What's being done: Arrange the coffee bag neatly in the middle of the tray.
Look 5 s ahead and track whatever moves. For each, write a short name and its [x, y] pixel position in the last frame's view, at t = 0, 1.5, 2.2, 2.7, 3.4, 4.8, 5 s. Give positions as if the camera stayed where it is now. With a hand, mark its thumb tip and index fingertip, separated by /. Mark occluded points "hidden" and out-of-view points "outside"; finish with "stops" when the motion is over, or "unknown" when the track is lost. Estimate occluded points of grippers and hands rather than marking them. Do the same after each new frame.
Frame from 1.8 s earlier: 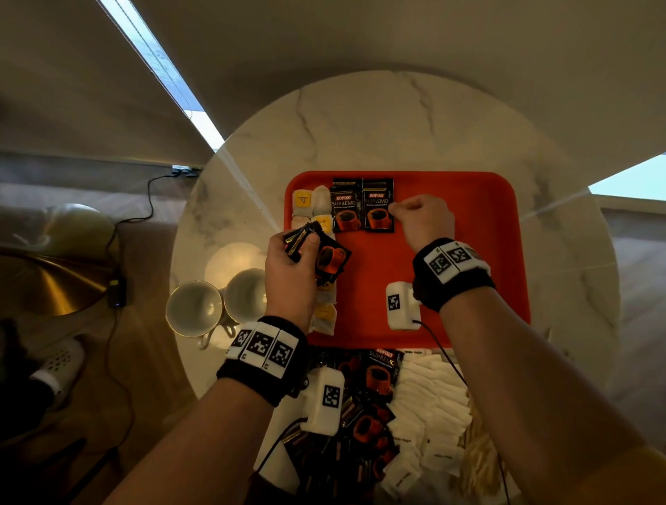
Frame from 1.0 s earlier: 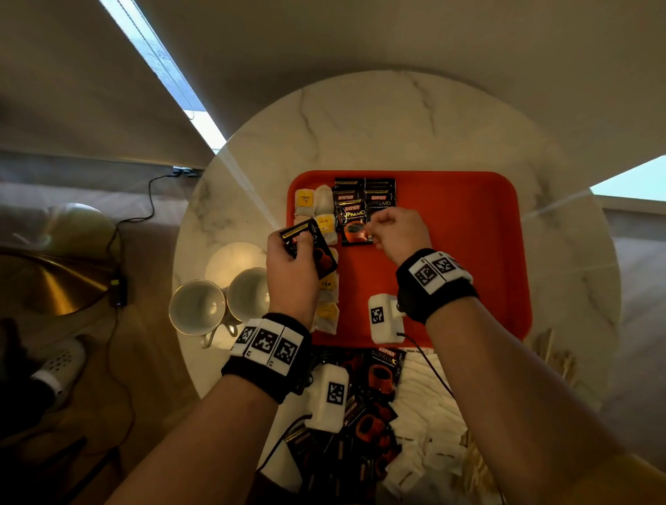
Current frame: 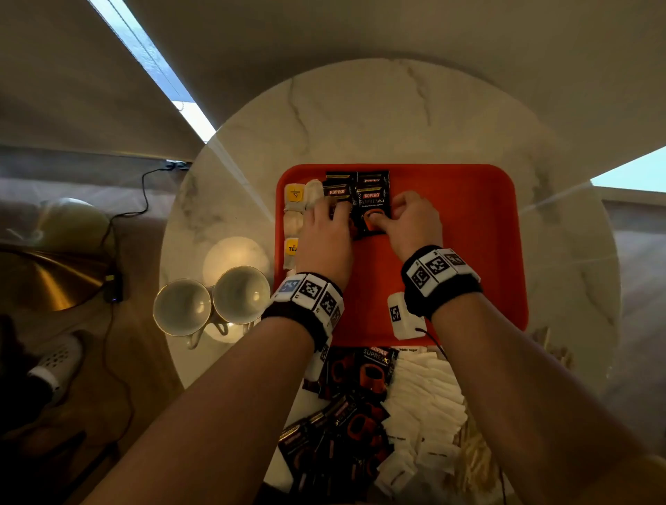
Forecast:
black coffee sachet: [373, 211] [375, 193] stops
black coffee sachet: hidden [368, 382] [372, 349] [359, 247] [342, 233] stops
black coffee sachet: hidden [319, 356] [312, 331] [317, 295] [316, 279] [323, 264] [322, 266]
left hand: [342, 234]/[345, 207] [326, 377]/[299, 349] [312, 350]/[313, 333] [313, 300]/[315, 291] [316, 280]/[315, 273] [307, 260]/[319, 266] [308, 261]/[318, 269]
right hand: [369, 214]/[391, 203] [361, 373]/[382, 346] [383, 331]/[379, 329] [369, 245]/[373, 232] [354, 221]/[364, 222] [381, 230]/[395, 225] [378, 229]/[395, 222]

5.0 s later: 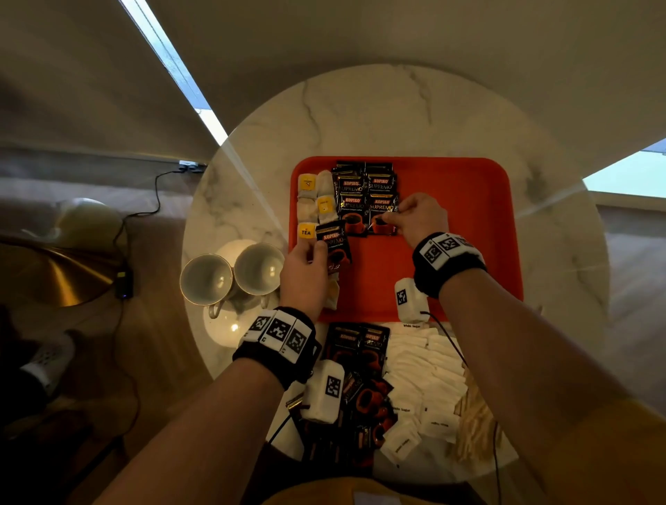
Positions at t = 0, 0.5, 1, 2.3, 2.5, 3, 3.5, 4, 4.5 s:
black coffee sachet: [333, 246] [351, 241] [351, 220] [349, 217] [349, 217] [349, 217] [349, 217] [349, 217] hidden
black coffee sachet: hidden hidden hidden [373, 342] [382, 316] [384, 226] [381, 216] stops
black coffee sachet: hidden hidden hidden [346, 342] [340, 326] [336, 290] [338, 255] [363, 237] [352, 223]
left hand: [321, 238]/[330, 247] [336, 230]/[334, 227] [338, 278]/[340, 285] [338, 348]/[330, 333] [333, 328]/[327, 316] [333, 289]/[328, 282] [337, 258]/[329, 254] [326, 248]/[320, 245] [332, 249]/[332, 249]
right hand: [384, 214]/[399, 208] [364, 238]/[366, 238] [360, 219]/[366, 221] [377, 336]/[370, 323] [384, 305]/[376, 291] [397, 215]/[403, 199] [363, 234]/[368, 237] [379, 235]/[377, 232] [360, 229]/[364, 240]

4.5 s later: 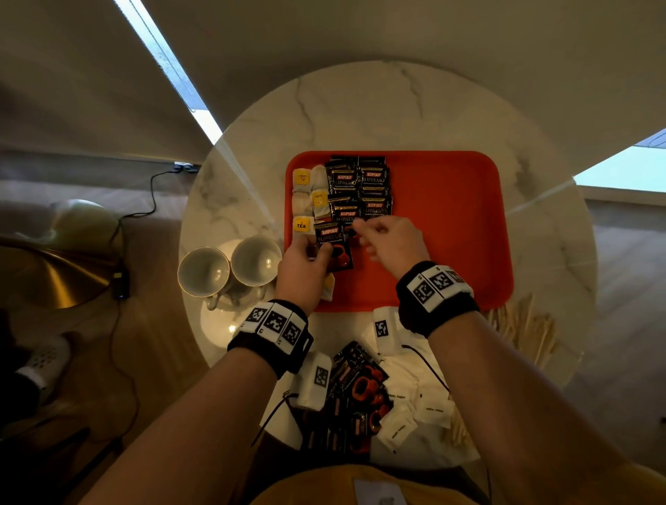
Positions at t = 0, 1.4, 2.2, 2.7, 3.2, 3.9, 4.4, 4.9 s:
black coffee sachet: [333, 246] [375, 218] [376, 216] [376, 216] [376, 216] [376, 216] [376, 216] hidden
black coffee sachet: hidden hidden [352, 363] [363, 320] [367, 244] [349, 239] stops
black coffee sachet: hidden hidden hidden [343, 319] [341, 302] [342, 288] [388, 245] [377, 238]
left hand: [327, 241]/[328, 240] [348, 224]/[341, 208] [336, 383]/[331, 353] [348, 325]/[337, 315] [330, 291]/[323, 279] [332, 275]/[327, 278] [341, 272]/[343, 282] [336, 298]/[335, 302]
right hand: [354, 220]/[359, 232] [381, 225]/[394, 216] [358, 375]/[354, 342] [362, 320]/[364, 310] [380, 246]/[377, 239] [364, 235]/[371, 239] [403, 248]/[400, 245] [392, 236]/[396, 233]

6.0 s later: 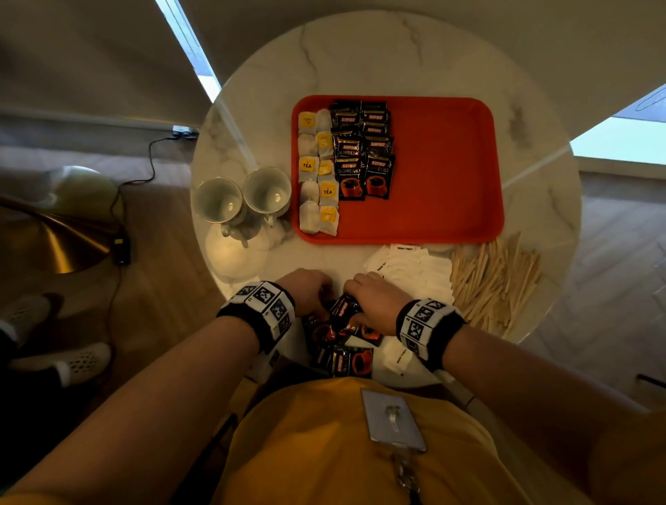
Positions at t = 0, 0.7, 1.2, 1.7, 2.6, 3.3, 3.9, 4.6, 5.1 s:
bunch of black coffee sachets: [322, 325] [342, 250] [344, 237] [333, 234] [342, 207] [334, 216] [334, 210] [334, 202] [329, 218]
black coffee sachet: [346, 310] [362, 235] [380, 216] [357, 179] [358, 157] [358, 157] [358, 157] [358, 157] hidden
black coffee sachet: hidden hidden hidden hidden [365, 197] [378, 182] [378, 176] [379, 164] [379, 164]
black coffee sachet: hidden hidden hidden hidden hidden hidden hidden [368, 197] [355, 187]
left hand: [326, 315]/[329, 295] [344, 213]/[345, 217] [350, 225]/[343, 211] [337, 222]/[328, 206] [348, 185]/[337, 182] [335, 206]/[319, 192] [337, 201]/[323, 189] [328, 183]/[328, 181] [324, 199]/[321, 198]
right hand: [350, 316]/[345, 289] [361, 231]/[358, 223] [383, 202]/[378, 198] [364, 167]/[361, 162] [356, 204]/[359, 193] [376, 190]/[392, 184] [379, 181]/[397, 178] [379, 189]/[375, 185] [365, 186]/[367, 182]

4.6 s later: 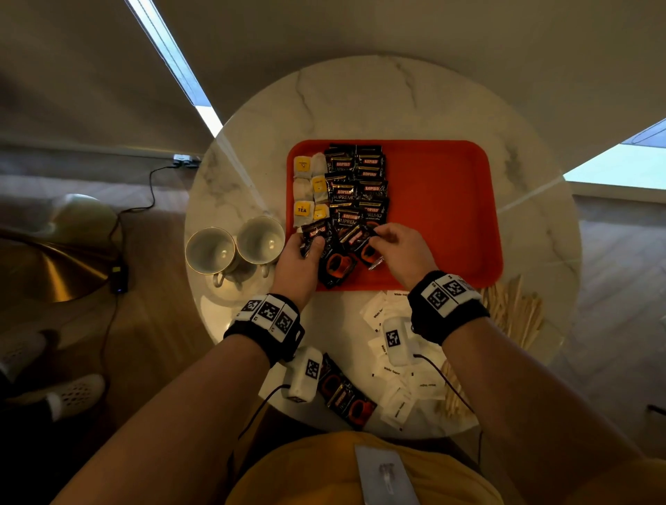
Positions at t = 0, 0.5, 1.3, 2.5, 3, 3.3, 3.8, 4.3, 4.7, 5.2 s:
bunch of black coffee sachets: [328, 253] [324, 266] [333, 260] [350, 271] [348, 262] [341, 261] [325, 276] [330, 278] [329, 266] [337, 279]
black coffee sachet: [363, 246] [350, 233] [346, 221] hidden hidden hidden hidden hidden hidden hidden
black coffee sachet: hidden hidden [344, 260] [375, 241] [373, 235] [373, 234] hidden hidden hidden hidden
left hand: [322, 234]/[321, 231] [318, 249]/[315, 245] [323, 234]/[327, 237] [347, 249]/[345, 246] [349, 245]/[347, 244] [339, 231]/[337, 234] [329, 256]/[325, 253] [332, 239]/[336, 247] [322, 249]/[327, 258] [339, 239]/[347, 249]
right hand: [374, 237]/[370, 232] [360, 232]/[362, 227] [346, 258]/[349, 248] [380, 240]/[389, 232] [380, 233]/[385, 225] [377, 223]/[384, 234] [368, 235]/[369, 234] [362, 240]/[359, 240] [361, 235]/[364, 233] [369, 238]/[372, 233]

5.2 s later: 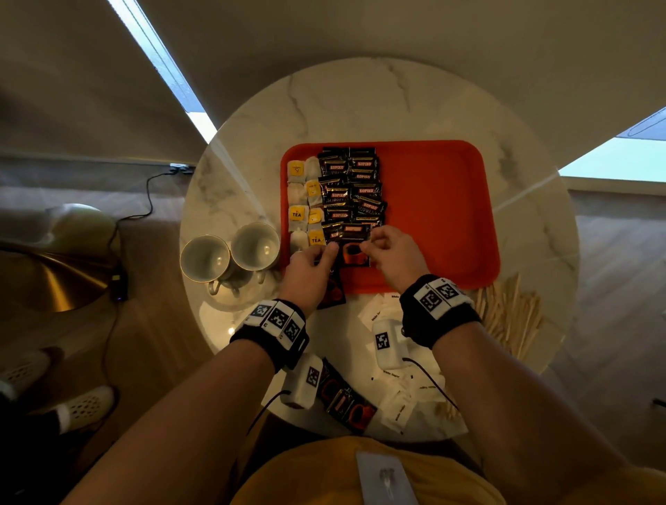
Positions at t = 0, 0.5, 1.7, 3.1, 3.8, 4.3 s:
bunch of black coffee sachets: [333, 283] [334, 267] [343, 247] [334, 251] [334, 251] hidden
black coffee sachet: [356, 245] [370, 247] [366, 239] [367, 247] stops
black coffee sachet: [331, 383] [331, 383] [331, 383] [327, 367] [323, 286] [327, 260]
black coffee sachet: [354, 411] [354, 411] [354, 411] [354, 411] [343, 393] [350, 339]
left hand: [334, 243]/[342, 252] [334, 250]/[331, 242] [343, 245]/[332, 206] [326, 290]/[326, 291] [318, 272]/[312, 259] [323, 254]/[321, 242]
right hand: [365, 241]/[367, 236] [380, 242]/[388, 236] [368, 235]/[379, 214] [337, 372]/[320, 337] [339, 386]/[326, 347] [348, 328]/[347, 316]

